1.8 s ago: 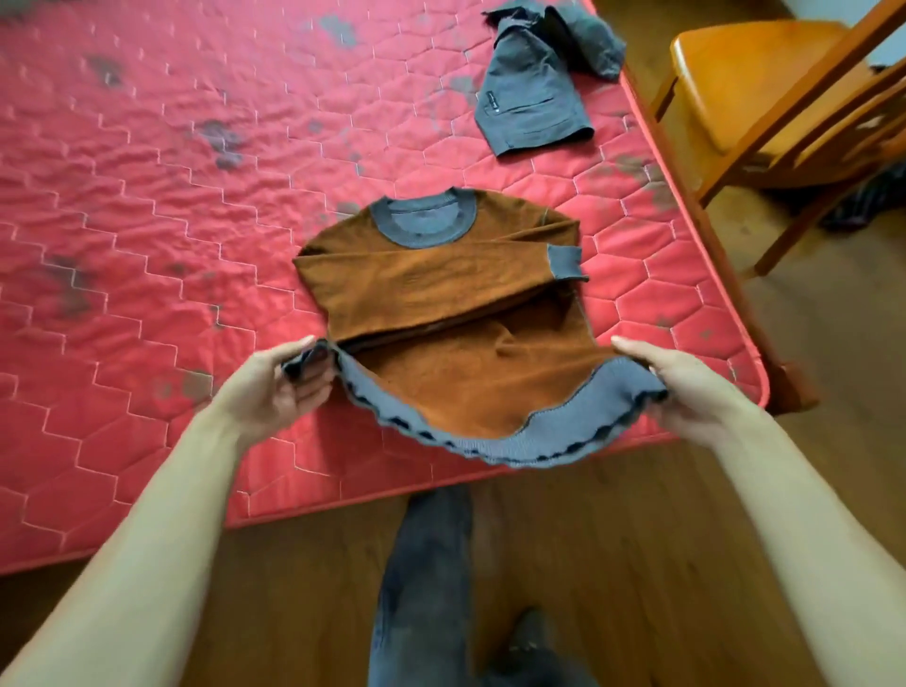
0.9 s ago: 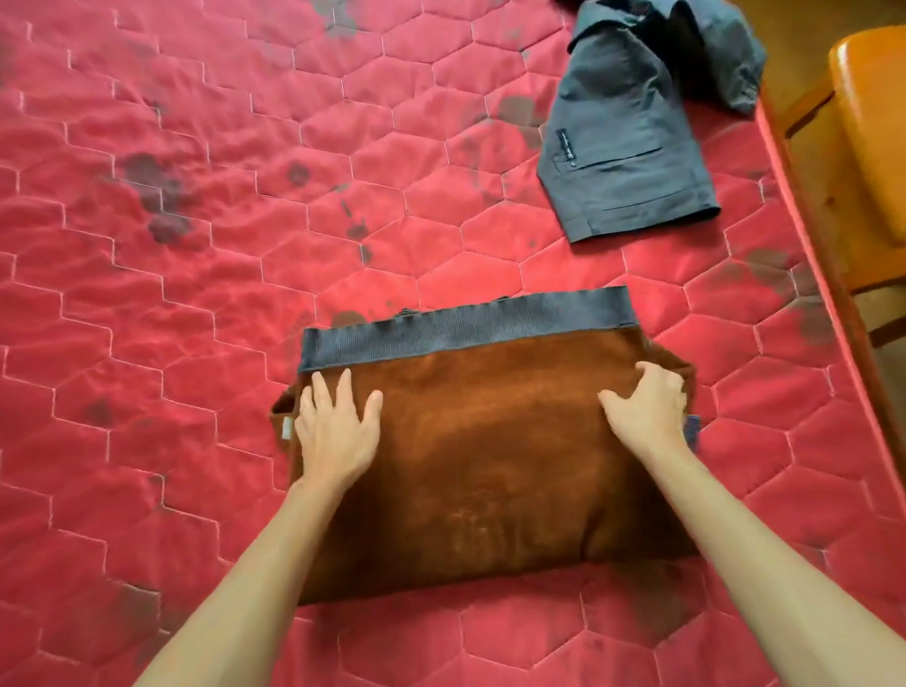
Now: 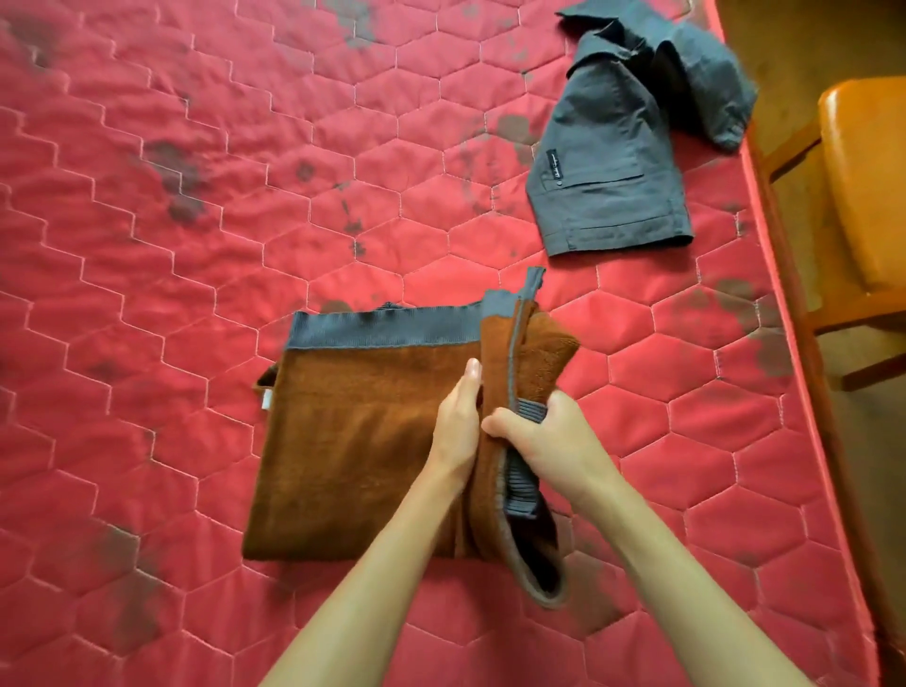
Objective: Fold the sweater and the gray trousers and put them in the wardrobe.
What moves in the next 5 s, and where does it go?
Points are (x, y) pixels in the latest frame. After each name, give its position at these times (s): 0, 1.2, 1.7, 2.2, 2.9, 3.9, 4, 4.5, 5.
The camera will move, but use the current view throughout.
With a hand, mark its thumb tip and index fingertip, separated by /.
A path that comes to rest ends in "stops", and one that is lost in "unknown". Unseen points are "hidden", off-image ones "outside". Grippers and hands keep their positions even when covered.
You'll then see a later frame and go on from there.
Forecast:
brown sweater with gray trim: (418, 432) (360, 426) (372, 441) (344, 417) (344, 417) (344, 417) (344, 417) (344, 417) hidden
gray trousers: (630, 135) (630, 135) (630, 135) (630, 135) (589, 256) (863, 235) outside hidden hidden
left hand: (472, 356)/(504, 377) (271, 396)/(259, 393) (359, 381)/(323, 361) (542, 251)/(514, 222) (551, 439)/(562, 379) outside unknown
right hand: (487, 422)/(484, 421) (354, 487)/(362, 437) (461, 402)/(462, 369) (605, 277)/(607, 250) (653, 387)/(629, 367) unknown

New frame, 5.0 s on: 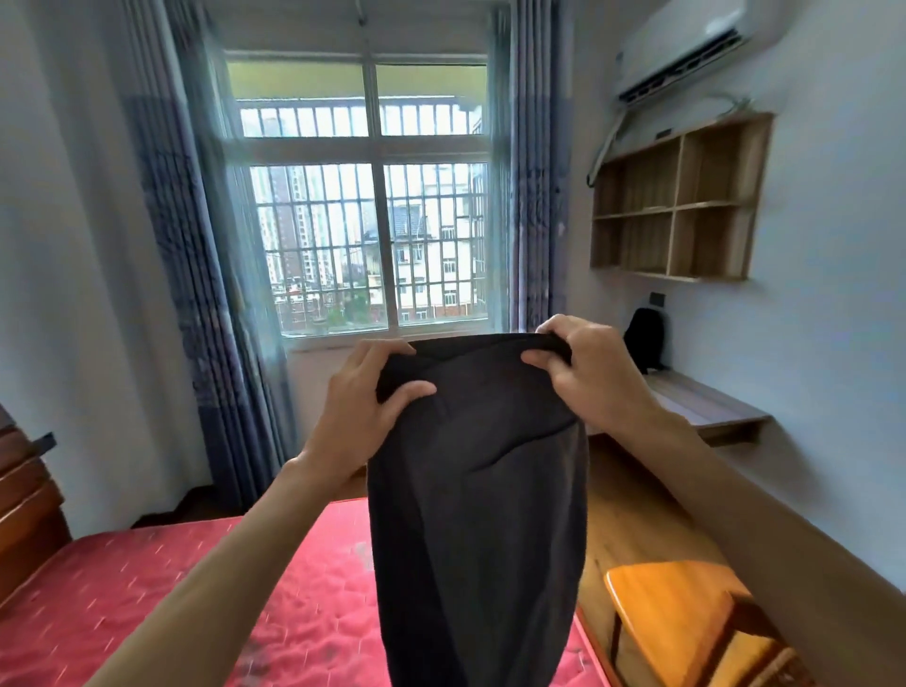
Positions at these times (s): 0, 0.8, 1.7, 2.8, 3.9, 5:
gray trousers: (478, 510) (537, 482) (517, 487) (438, 439) (355, 456) (376, 448)
left hand: (434, 385)/(411, 353) (452, 365)/(432, 368) (403, 357)/(383, 335) (451, 266)/(457, 253) (382, 266)/(403, 252) (327, 271)/(334, 259)
right hand: (526, 354)/(536, 346) (552, 321)/(553, 285) (521, 330)/(529, 299) (461, 334)/(475, 348) (412, 482)/(386, 526) (472, 418)/(461, 417)

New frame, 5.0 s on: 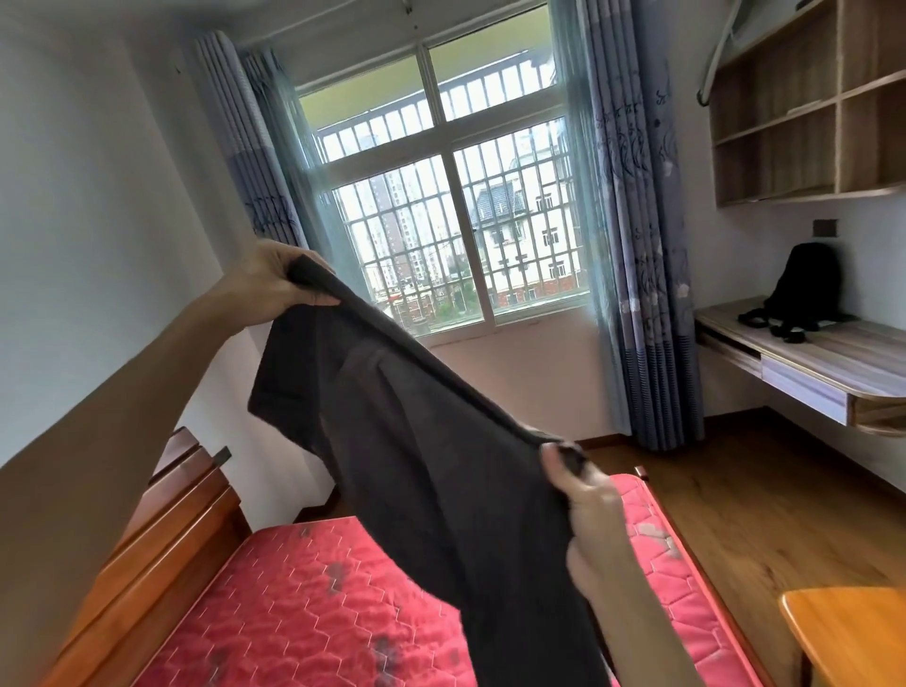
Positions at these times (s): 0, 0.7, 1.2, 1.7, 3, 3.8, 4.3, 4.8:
gray trousers: (446, 475) (443, 464) (422, 479) (492, 487) (514, 431) (580, 362) (571, 369) (459, 347)
left hand: (335, 302)/(340, 287) (359, 291)/(372, 276) (426, 293)/(424, 280) (392, 401)/(364, 347) (431, 297)/(425, 304) (505, 296)/(498, 297) (492, 288)/(481, 274) (395, 226)/(381, 222)
right hand: (528, 457)/(522, 450) (566, 460)/(566, 475) (404, 343)/(428, 303) (467, 259)/(486, 286) (544, 265)/(547, 270) (593, 189)/(581, 191) (585, 201)/(587, 207) (510, 182)/(501, 185)

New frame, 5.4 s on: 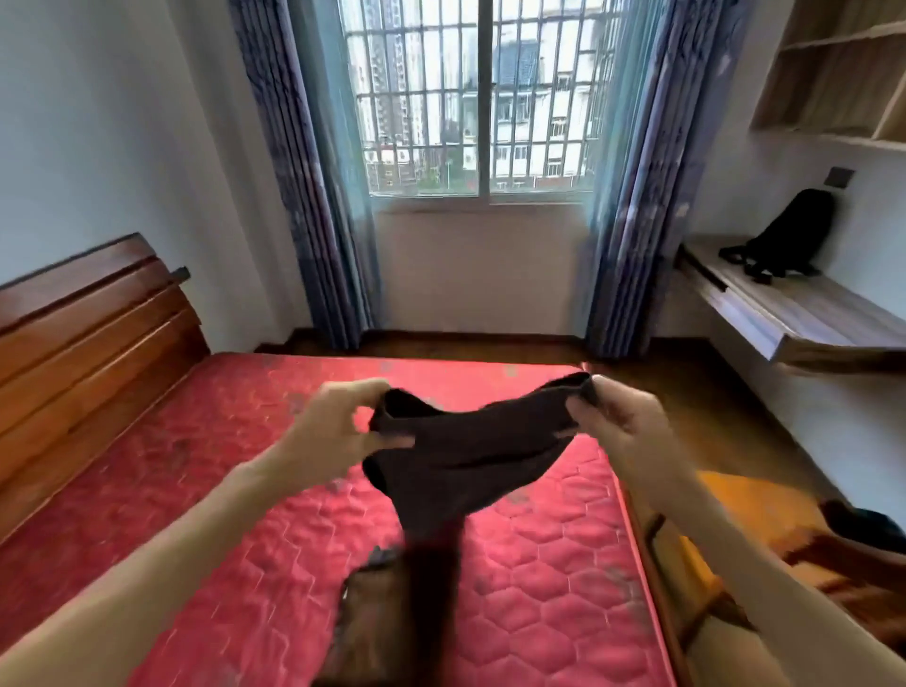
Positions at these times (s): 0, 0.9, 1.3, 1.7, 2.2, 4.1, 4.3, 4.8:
gray trousers: (460, 460) outside (456, 643) (460, 643) (467, 650) outside (528, 643) (523, 618)
left hand: (415, 443)/(402, 417) outside (432, 621)/(426, 600) (437, 632)/(414, 629) outside outside (476, 622)/(487, 625) (502, 609)/(472, 598)
right hand: (557, 402)/(558, 408) outside (511, 604)/(508, 611) outside outside outside (564, 595)/(546, 616) (511, 659)/(502, 620)

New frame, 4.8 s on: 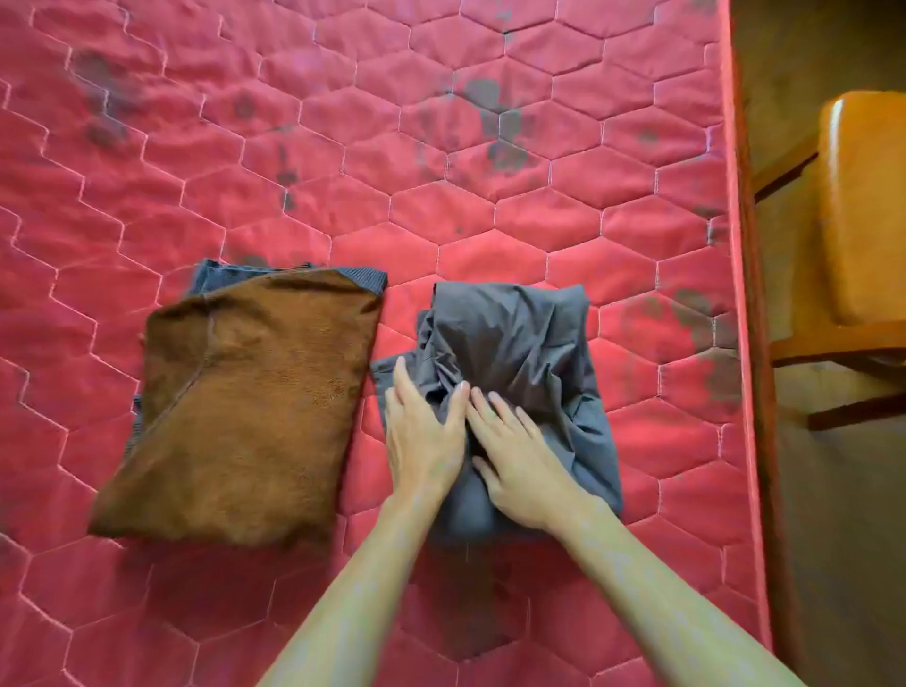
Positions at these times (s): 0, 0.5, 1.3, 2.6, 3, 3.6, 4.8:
gray trousers: (507, 397) (469, 430) (242, 345) hidden hidden hidden hidden
left hand: (466, 387)/(407, 362) (408, 424)/(392, 443) (181, 333)/(155, 319) unknown
right hand: (477, 458)/(466, 396) (515, 437)/(562, 411) (286, 398)/(319, 371) unknown

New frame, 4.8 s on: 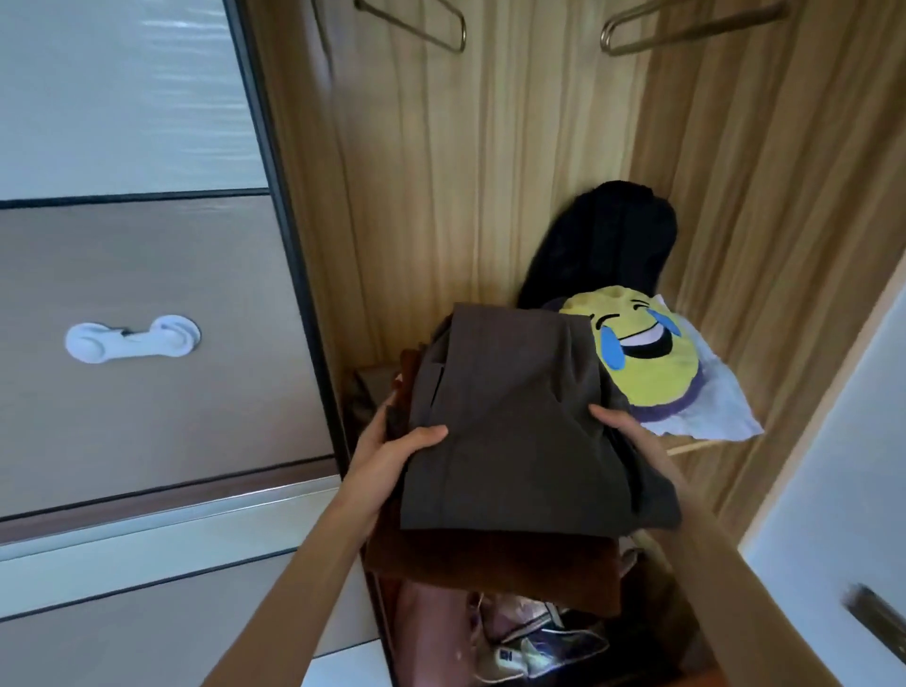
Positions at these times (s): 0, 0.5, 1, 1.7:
brown sweater with gray trim: (495, 564) (444, 418) (461, 436) (438, 424)
gray trousers: (524, 425) (433, 330) (428, 368) (414, 356)
left hand: (450, 423)/(414, 385) (387, 337)/(360, 316) (429, 383)/(411, 367) (422, 393)/(398, 375)

